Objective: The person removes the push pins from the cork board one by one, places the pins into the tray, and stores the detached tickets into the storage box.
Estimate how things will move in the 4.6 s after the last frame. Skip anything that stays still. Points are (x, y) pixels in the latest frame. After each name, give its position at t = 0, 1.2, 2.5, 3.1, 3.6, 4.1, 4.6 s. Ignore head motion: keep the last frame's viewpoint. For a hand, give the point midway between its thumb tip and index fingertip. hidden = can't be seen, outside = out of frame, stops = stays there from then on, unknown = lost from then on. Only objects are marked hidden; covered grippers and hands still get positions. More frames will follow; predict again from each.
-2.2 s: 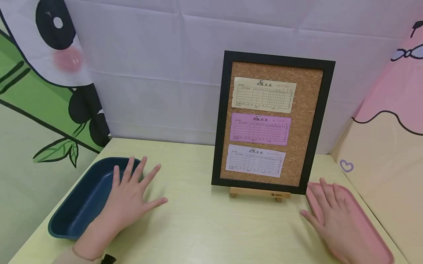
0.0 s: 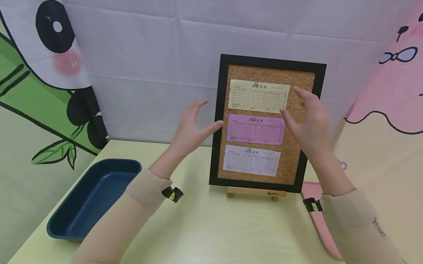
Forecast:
yellow paper ticket: (258, 96) (258, 96) (254, 96) (254, 96) (254, 96) (250, 93) (239, 93)
small metal push pin: (256, 84) (256, 84) (255, 83) (255, 83) (256, 83) (259, 83) (275, 89)
left hand: (209, 110) (230, 101) (229, 102) (229, 102) (229, 102) (222, 100) (210, 99)
right hand: (282, 99) (251, 84) (251, 84) (251, 84) (252, 84) (255, 84) (271, 88)

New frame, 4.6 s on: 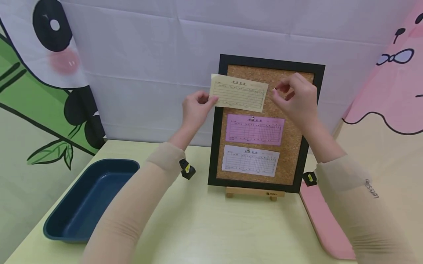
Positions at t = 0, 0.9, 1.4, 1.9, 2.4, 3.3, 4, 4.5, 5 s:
yellow paper ticket: (239, 93) (216, 102) (201, 109) (183, 115) (164, 129) (128, 153) (114, 171) (106, 184) (104, 190)
small metal push pin: (274, 89) (314, 111) (330, 123) (339, 138) (345, 155) (341, 175) (329, 184) (324, 191) (319, 195)
left hand: (210, 100) (187, 104) (171, 111) (150, 115) (129, 124) (99, 140) (90, 155) (89, 164) (92, 170)
right hand: (270, 89) (310, 113) (326, 124) (336, 141) (341, 157) (336, 177) (326, 186) (319, 191) (313, 195)

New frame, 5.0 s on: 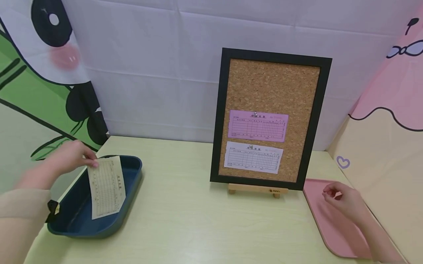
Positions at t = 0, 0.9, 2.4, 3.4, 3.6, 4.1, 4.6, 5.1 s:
yellow paper ticket: (106, 187) (112, 193) (111, 202) stops
small metal push pin: (323, 193) (315, 196) (316, 199) (316, 199) (316, 199) (316, 199) (316, 199) hidden
left hand: (95, 167) (107, 173) (113, 170) (125, 149) (130, 147) (146, 145) (164, 145) (187, 141)
right hand: (317, 193) (308, 195) (315, 192) (320, 172) (319, 168) (310, 161) (298, 156) (281, 150)

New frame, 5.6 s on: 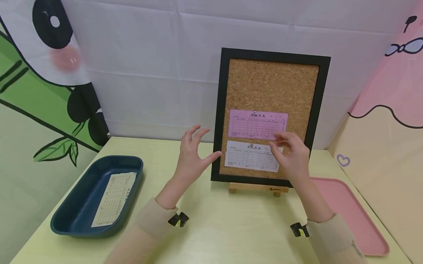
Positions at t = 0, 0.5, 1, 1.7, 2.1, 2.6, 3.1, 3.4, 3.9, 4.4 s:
left hand: (209, 141) (220, 135) (226, 124) (229, 117) stops
right hand: (266, 139) (255, 129) (252, 118) stops

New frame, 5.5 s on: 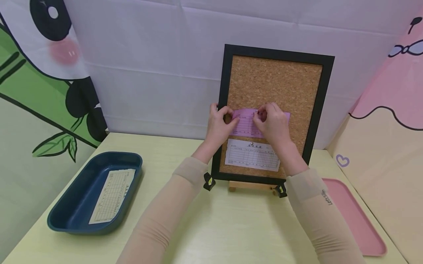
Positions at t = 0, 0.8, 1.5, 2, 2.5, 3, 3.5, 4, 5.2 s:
pink paper ticket: (253, 124) (254, 124) (254, 124) (254, 124) (256, 125) (255, 127) (251, 129) (249, 125) (232, 125)
small metal push pin: (256, 112) (256, 112) (256, 113) (256, 113) (257, 112) (257, 115) (262, 116) (269, 116) (307, 123)
left hand: (230, 117) (230, 117) (230, 117) (230, 117) (230, 116) (229, 116) (225, 116) (221, 116) (201, 115)
right hand: (252, 113) (252, 114) (252, 113) (252, 113) (253, 114) (253, 115) (257, 117) (264, 119) (301, 127)

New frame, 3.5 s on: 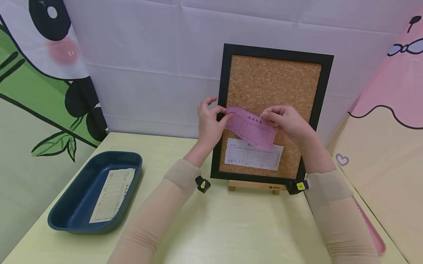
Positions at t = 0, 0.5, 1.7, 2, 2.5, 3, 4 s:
pink paper ticket: (251, 128) (248, 125) (232, 124) (221, 124) (197, 127) (174, 132) (134, 143)
small metal push pin: (262, 115) (269, 116) (306, 123) (315, 129) (330, 140) (337, 155) (340, 171)
left hand: (224, 115) (221, 116) (200, 115) (188, 116) (162, 117) (136, 121) (100, 127)
right hand: (256, 116) (263, 119) (300, 126) (310, 133) (324, 143) (333, 158) (334, 174)

